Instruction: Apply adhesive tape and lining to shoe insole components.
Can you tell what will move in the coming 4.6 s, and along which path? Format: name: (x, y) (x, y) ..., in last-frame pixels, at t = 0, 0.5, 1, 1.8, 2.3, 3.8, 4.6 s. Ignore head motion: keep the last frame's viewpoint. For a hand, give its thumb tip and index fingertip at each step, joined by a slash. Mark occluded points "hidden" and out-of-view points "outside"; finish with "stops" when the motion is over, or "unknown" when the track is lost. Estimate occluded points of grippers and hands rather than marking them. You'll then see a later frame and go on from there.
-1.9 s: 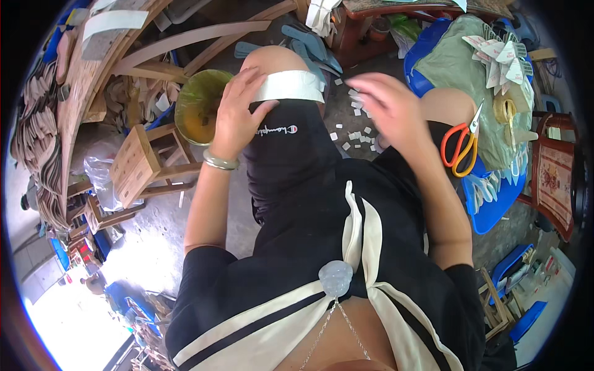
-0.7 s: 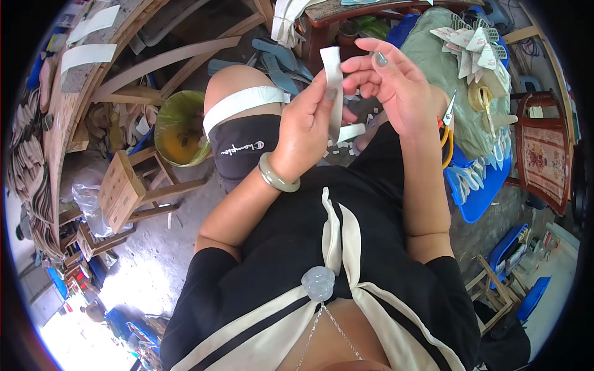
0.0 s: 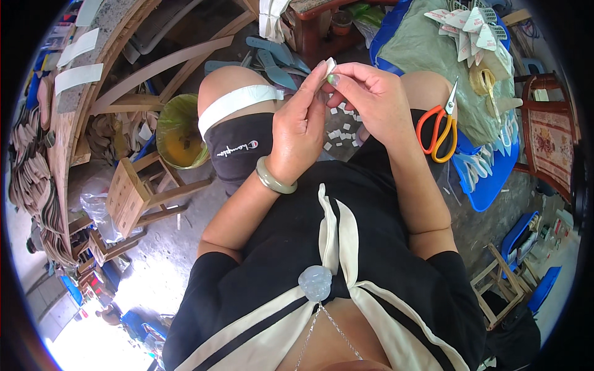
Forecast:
white lining strip: (329, 69) (320, 81) outside (346, 96) (364, 95) (347, 82) (361, 90)
left hand: (319, 99)/(323, 65) (295, 56)/(308, 57) unknown
right hand: (336, 77)/(326, 73) (328, 74)/(322, 73) (327, 148)/(325, 147) (459, 32)/(474, 18) (534, 50)/(532, 50) (531, 89)/(531, 93) (518, 92)/(517, 92)

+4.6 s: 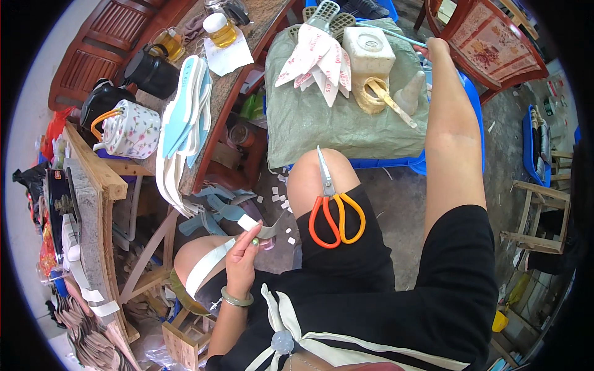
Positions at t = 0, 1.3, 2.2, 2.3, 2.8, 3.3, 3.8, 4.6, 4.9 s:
white lining strip: (263, 230) (176, 244) (195, 275) (193, 277) (187, 279) (196, 274) (206, 267) hidden hidden
light blue pointed insole: (399, 36) (227, 279) (184, 293) (186, 289) (173, 294) (187, 332) (193, 307) (172, 311) (174, 310)
left hand: (255, 245)/(258, 227) (272, 275)/(179, 247) (161, 295)/(167, 267) (165, 288)/(168, 267) (160, 294)/(161, 286) (178, 338)/(173, 316) (194, 311)/(188, 295) (198, 334)/(170, 291) (190, 323)/(167, 298)
right hand: (423, 43)/(423, 43) (243, 271)/(225, 278) (175, 267)/(174, 259) (174, 270)/(174, 263) (171, 274)/(171, 269) (186, 310)/(197, 295) (207, 274)/(204, 266) (190, 209)/(189, 188) (205, 203)/(186, 203)

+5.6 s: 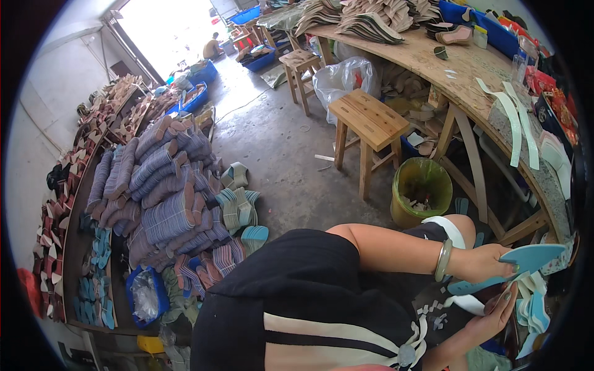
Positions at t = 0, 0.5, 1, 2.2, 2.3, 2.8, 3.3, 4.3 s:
white lining strip: (475, 304) (445, 302) (451, 305) (455, 307) (450, 308) (452, 305) (453, 305) (469, 313)
light blue pointed insole: (515, 265) (511, 263) (513, 260) (515, 261) (515, 260) (514, 259) (512, 256) (517, 278)
left hand: (514, 272)/(514, 273) (516, 261)/(516, 272) (515, 260)/(516, 266) (520, 265)/(520, 270) (519, 262)/(519, 268) (516, 262)/(518, 267) (517, 258)/(519, 263) (511, 289)/(521, 281)
right hand: (507, 294)/(512, 283) (504, 291)/(502, 282) (499, 290)/(496, 279) (502, 294)/(500, 285) (501, 292)/(497, 283) (498, 293)/(494, 283) (495, 289)/(491, 278) (501, 295)/(505, 282)

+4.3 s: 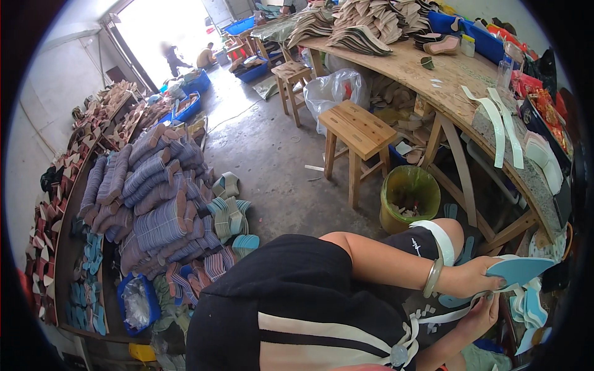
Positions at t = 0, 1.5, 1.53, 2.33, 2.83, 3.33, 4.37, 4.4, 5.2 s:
white lining strip: (460, 313) (455, 305) (455, 305) (464, 305) (462, 310) (467, 312) (478, 315) (477, 315) (472, 297)
light blue pointed insole: (507, 274) (505, 287) (505, 288) (499, 294) (498, 295) (493, 300) (491, 303) (491, 303) (504, 253)
left hand: (501, 284)/(511, 277) (493, 295)/(506, 288) (493, 296)/(506, 289) (487, 301)/(499, 299) (484, 304)/(504, 296) (471, 318)/(490, 307) (465, 321)/(493, 306) (464, 322)/(491, 307) (489, 280)/(498, 271)
right hand: (492, 293)/(496, 280) (499, 297)/(497, 287) (498, 297)/(497, 287) (503, 309)/(502, 302) (501, 309)/(501, 301) (503, 314)/(503, 304) (508, 315)/(504, 306) (508, 314)/(503, 305) (489, 293)/(490, 275)

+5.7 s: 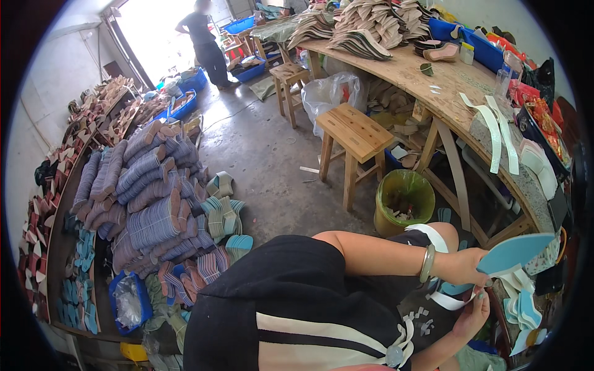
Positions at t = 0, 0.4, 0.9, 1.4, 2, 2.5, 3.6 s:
white lining strip: (467, 300) (470, 308) (472, 301) (472, 299) (466, 297) (470, 308) (462, 278)
light blue pointed insole: (501, 260) (499, 250) (500, 237) (504, 237) (503, 241) (501, 243) (494, 224)
left hand: (486, 280)/(493, 272) (490, 276)/(489, 273) (492, 269)/(495, 267) (495, 271)/(497, 267) (495, 270)/(497, 262) (493, 275)/(497, 265) (492, 248)/(488, 248)
right hand: (480, 293)/(478, 285) (480, 295)/(481, 287) (479, 292)/(483, 283) (477, 293)/(472, 294) (470, 290)/(470, 285) (477, 303)/(476, 295) (462, 278)/(464, 273)

